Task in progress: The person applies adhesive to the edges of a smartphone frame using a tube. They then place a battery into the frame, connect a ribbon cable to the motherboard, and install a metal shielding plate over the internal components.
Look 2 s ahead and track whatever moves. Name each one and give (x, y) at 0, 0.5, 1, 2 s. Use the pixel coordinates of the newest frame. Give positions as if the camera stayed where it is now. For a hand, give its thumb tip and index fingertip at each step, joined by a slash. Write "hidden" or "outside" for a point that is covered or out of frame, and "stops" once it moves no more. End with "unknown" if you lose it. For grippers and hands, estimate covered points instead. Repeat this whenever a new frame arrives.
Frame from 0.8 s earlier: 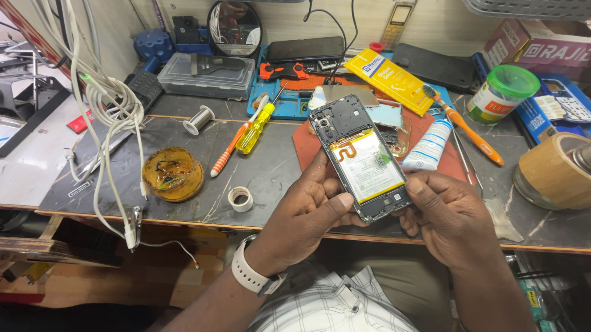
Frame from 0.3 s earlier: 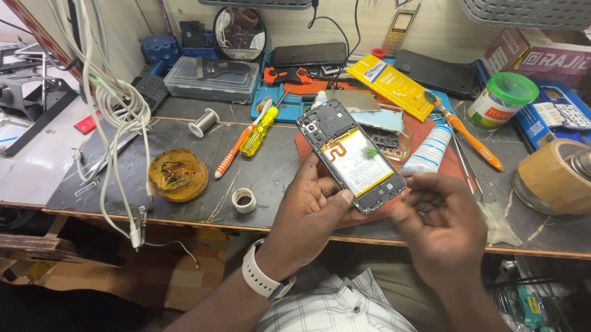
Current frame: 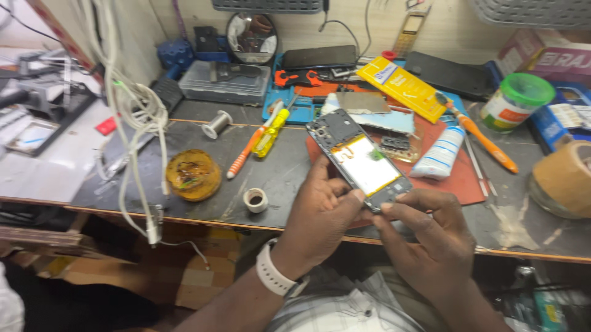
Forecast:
left hand: (362, 190)/(353, 147) (357, 194)/(340, 147) (357, 193)/(343, 150) (359, 200)/(338, 146)

